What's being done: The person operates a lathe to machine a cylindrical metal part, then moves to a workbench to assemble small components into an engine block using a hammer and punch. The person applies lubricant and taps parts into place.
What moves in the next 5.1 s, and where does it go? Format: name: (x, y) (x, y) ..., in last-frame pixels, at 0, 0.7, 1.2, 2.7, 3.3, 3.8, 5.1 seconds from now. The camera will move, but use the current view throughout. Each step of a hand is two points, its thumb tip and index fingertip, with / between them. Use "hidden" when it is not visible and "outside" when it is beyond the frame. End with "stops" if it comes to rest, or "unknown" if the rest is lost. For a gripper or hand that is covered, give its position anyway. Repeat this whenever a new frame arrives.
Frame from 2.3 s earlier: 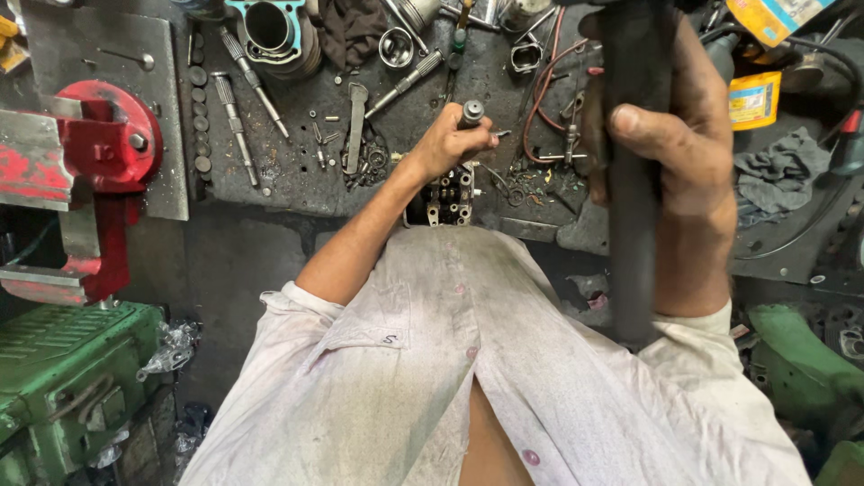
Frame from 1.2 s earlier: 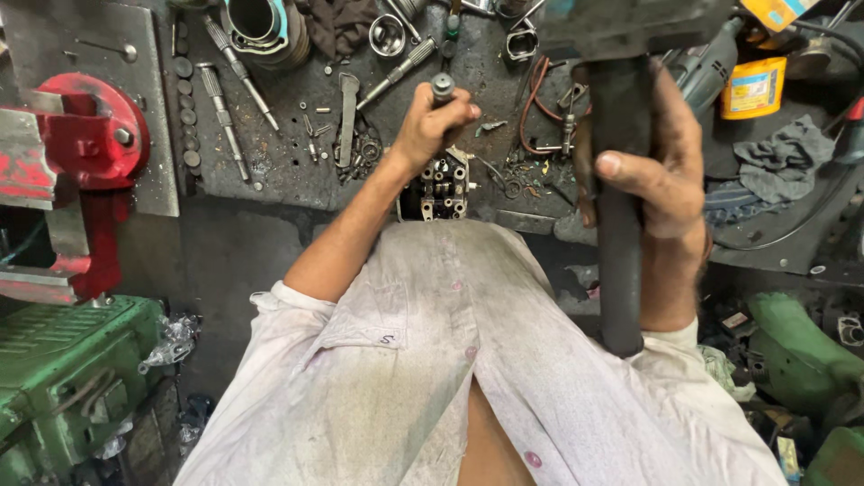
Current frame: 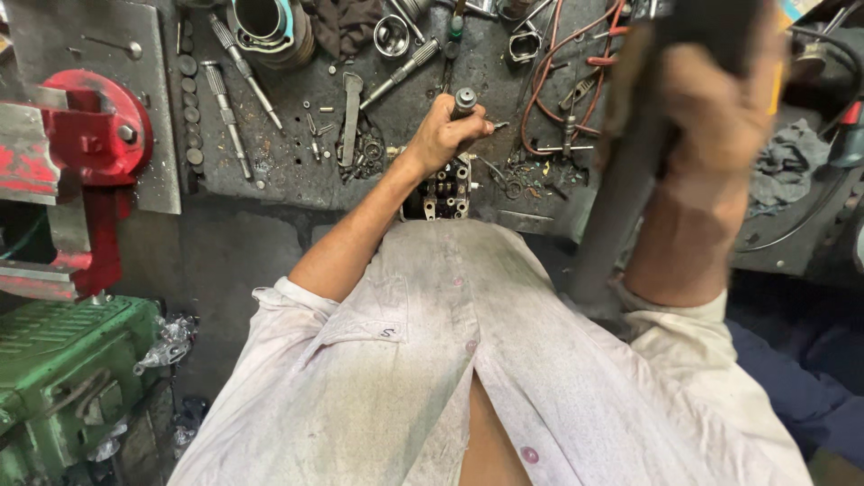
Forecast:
sledge hammer with black handle: (664, 94) (671, 95) (742, 154) (625, 149) (563, 175) (694, 79) (651, 147)
right hand: (663, 76)/outside (675, 99)/outside (730, 160)/(744, 40) (613, 100)/(591, 80) (519, 122)/(504, 147) (711, 45)/(678, 20) (638, 117)/(609, 112)

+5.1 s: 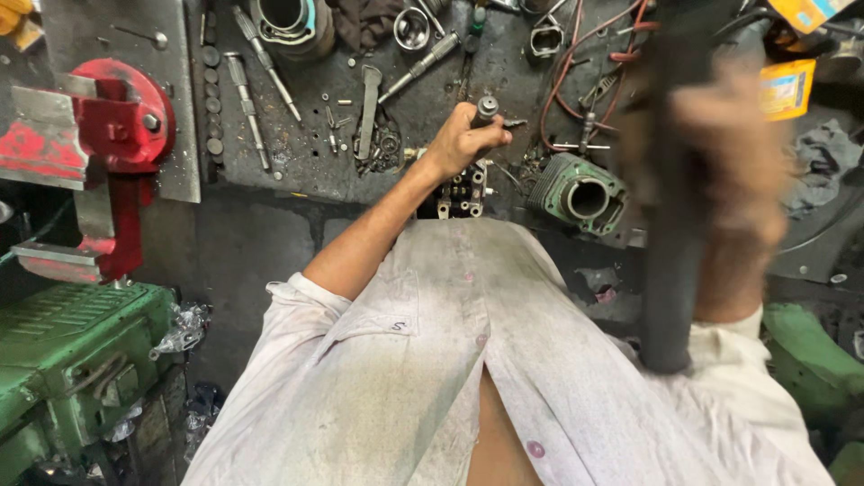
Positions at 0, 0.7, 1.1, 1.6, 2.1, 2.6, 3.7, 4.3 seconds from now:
sledge hammer with black handle: (678, 142) (613, 160) (729, 116) (686, 153) (573, 195) (773, 65) (561, 194) (766, 76)
right hand: (666, 111)/(635, 106) (598, 108)/(569, 126) (758, 80)/(709, 41) (643, 185)/(609, 167) (537, 134)/(517, 145) outside/(832, 32) (531, 140)/(509, 144) (817, 88)/(758, 60)

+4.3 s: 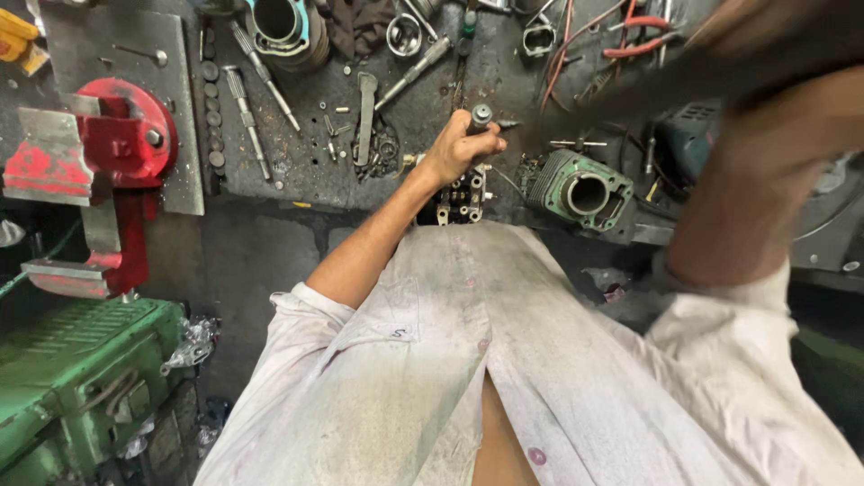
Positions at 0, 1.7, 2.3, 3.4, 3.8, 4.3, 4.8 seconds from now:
sledge hammer with black handle: (756, 57) (611, 149) outside (596, 146) (600, 94) (608, 151) (602, 161)
cylindrical steel punch: (478, 121) (477, 123) (476, 123) (483, 126) (479, 123) (485, 125) (434, 75)
left hand: (498, 143)/(475, 155) (492, 142)/(475, 154) (493, 141)/(476, 154) (500, 145)/(485, 158) (499, 142)/(479, 157) (503, 141)/(481, 156) (469, 86)/(445, 111)
right hand: (808, 64)/(748, 41) (593, 101)/(580, 89) outside/(834, 27) (558, 125)/(551, 115) (584, 100)/(565, 63) (593, 153)/(578, 115) (594, 178)/(583, 131)

